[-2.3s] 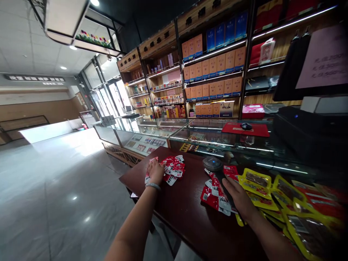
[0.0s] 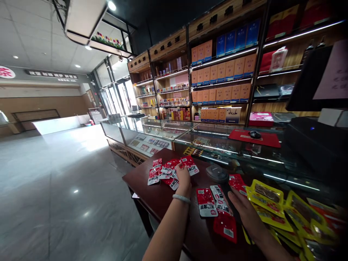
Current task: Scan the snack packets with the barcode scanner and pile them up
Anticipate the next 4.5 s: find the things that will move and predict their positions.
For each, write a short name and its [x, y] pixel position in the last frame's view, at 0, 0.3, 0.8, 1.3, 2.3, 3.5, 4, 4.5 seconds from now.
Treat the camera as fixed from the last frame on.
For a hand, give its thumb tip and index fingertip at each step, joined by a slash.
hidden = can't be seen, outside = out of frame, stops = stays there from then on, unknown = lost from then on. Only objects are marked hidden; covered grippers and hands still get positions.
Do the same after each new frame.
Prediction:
black handheld barcode scanner: [222, 180] [224, 179] [226, 178] [225, 178] [199, 177] [205, 169] [248, 188] [256, 203]
small red and white snack packet: [189, 165] [173, 160] [173, 163] [173, 163] hidden hidden hidden hidden
small red and white snack packet: [206, 202] [206, 202] [216, 202] [213, 189] [160, 166] [150, 160] hidden hidden
small red and white snack packet: [225, 223] [225, 223] [225, 223] [225, 223] [225, 223] [225, 223] [225, 223] [224, 210]
left hand: [185, 165]/[184, 162] [172, 163]/[170, 155] [212, 202]/[199, 189] [203, 195]/[196, 186] [172, 173]/[169, 173] [168, 168]/[166, 165] [230, 207]/[215, 193] [219, 205]/[216, 203]
right hand: [228, 192]/[223, 186] [230, 190]/[224, 185] [232, 188]/[228, 193] [231, 188]/[224, 183] [203, 183]/[204, 194] [209, 176]/[211, 185] [253, 197]/[253, 208] [266, 216]/[254, 208]

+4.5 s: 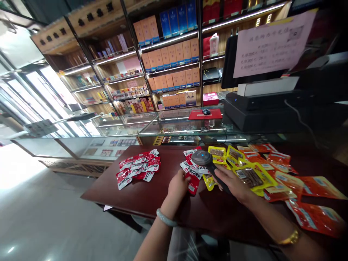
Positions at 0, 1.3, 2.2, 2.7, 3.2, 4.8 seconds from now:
black handheld barcode scanner: [208, 164] [178, 164] [202, 153] [183, 166] [169, 161] [195, 163]
small red and white snack packet: [191, 179] [128, 162] hidden hidden hidden hidden
small red and white snack packet: hidden hidden [183, 168] [167, 169] [154, 165] hidden
left hand: [187, 177]/[186, 176] [139, 161]/[134, 156] [182, 172]/[176, 166] [166, 173]/[163, 170] [152, 169]/[149, 165] unknown
right hand: [214, 170]/[208, 168] [182, 167]/[183, 173] [207, 156]/[210, 166] [188, 170]/[187, 174] [173, 165]/[172, 168] [200, 166]/[197, 168]

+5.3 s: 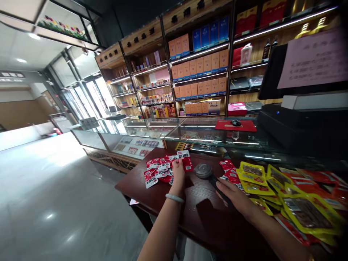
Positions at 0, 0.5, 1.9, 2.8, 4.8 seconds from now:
black handheld barcode scanner: [221, 177] [211, 177] [257, 170] [200, 168] [224, 177]
small red and white snack packet: hidden hidden [223, 163] [166, 164] hidden
small red and white snack packet: hidden hidden [231, 177] hidden [204, 178]

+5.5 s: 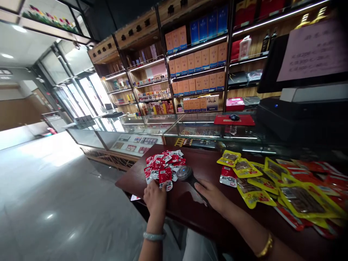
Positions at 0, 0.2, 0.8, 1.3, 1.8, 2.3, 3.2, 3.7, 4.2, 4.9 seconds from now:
black handheld barcode scanner: [190, 178] [198, 176] [257, 175] [233, 177] [203, 174] [203, 167] [263, 148] [246, 156] stops
small red and white snack packet: [228, 176] [228, 176] [234, 171] [208, 176] [183, 175] [167, 163] hidden hidden hidden hidden
small yellow snack packet: [229, 158] [229, 158] [229, 158] [229, 158] [229, 158] [229, 158] [226, 155] [215, 156] [198, 159] [204, 158]
small yellow snack packet: [246, 168] [246, 168] [246, 168] [246, 168] [246, 168] [246, 168] [246, 168] [246, 168] [246, 168] [234, 168]
left hand: [163, 183]/[156, 184] [166, 180]/[158, 177] [236, 179]/[223, 172] [207, 182]/[201, 174] [184, 180]/[178, 172] [172, 165]/[165, 160] [224, 161]/[218, 157] [216, 163]/[208, 161] [198, 162]/[191, 159] [230, 172]/[219, 166]
right hand: [194, 183]/[189, 183] [204, 181]/[198, 181] [264, 181]/[260, 191] [240, 184]/[231, 185] [208, 180]/[202, 177] [208, 171]/[203, 170] [269, 150]/[266, 159] [254, 162]/[248, 166] unknown

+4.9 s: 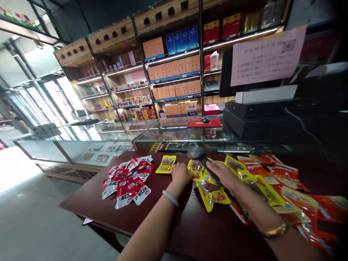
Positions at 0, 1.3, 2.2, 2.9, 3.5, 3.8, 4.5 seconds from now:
black handheld barcode scanner: [201, 158] [191, 167] [202, 159] [199, 160] [191, 168] [184, 178] [200, 158]
small yellow snack packet: [195, 170] [165, 169] [156, 174] [156, 174] [156, 174] [156, 174] hidden
small yellow snack packet: [212, 193] [212, 193] [217, 195] [194, 182] [173, 178] [167, 181] [155, 179]
left hand: [196, 174]/[186, 170] [162, 173]/[159, 171] [231, 215]/[213, 182] [198, 194]/[182, 176] [165, 178]/[163, 174] [161, 180]/[158, 178] [183, 169]/[180, 165]
right hand: [205, 161]/[205, 169] [197, 172]/[193, 175] [207, 162]/[206, 168] [204, 164]/[201, 170] [199, 172]/[195, 177] [193, 181]/[186, 182] [205, 165]/[199, 162]

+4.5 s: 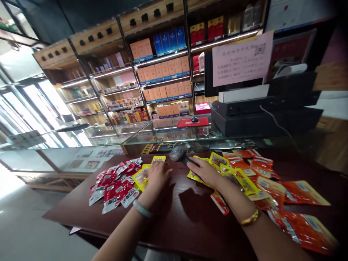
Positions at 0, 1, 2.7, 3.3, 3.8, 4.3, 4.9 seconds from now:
black handheld barcode scanner: [183, 157] [190, 150] [180, 161] [182, 158] [176, 168] [180, 164] [199, 151]
small yellow snack packet: hidden [184, 167] [145, 168] stops
small yellow snack packet: hidden [199, 174] [184, 184] [168, 160] [155, 159] [149, 162] [141, 166]
left hand: [171, 169]/[168, 165] [180, 159]/[180, 161] [179, 175]/[173, 170] [167, 164]/[163, 165] [155, 163]/[156, 160] unknown
right hand: [187, 163]/[183, 160] [194, 155]/[192, 161] [185, 166]/[185, 172] [186, 163]/[187, 170] [182, 171]/[180, 173] [185, 167]/[186, 173] [203, 150]/[205, 160]

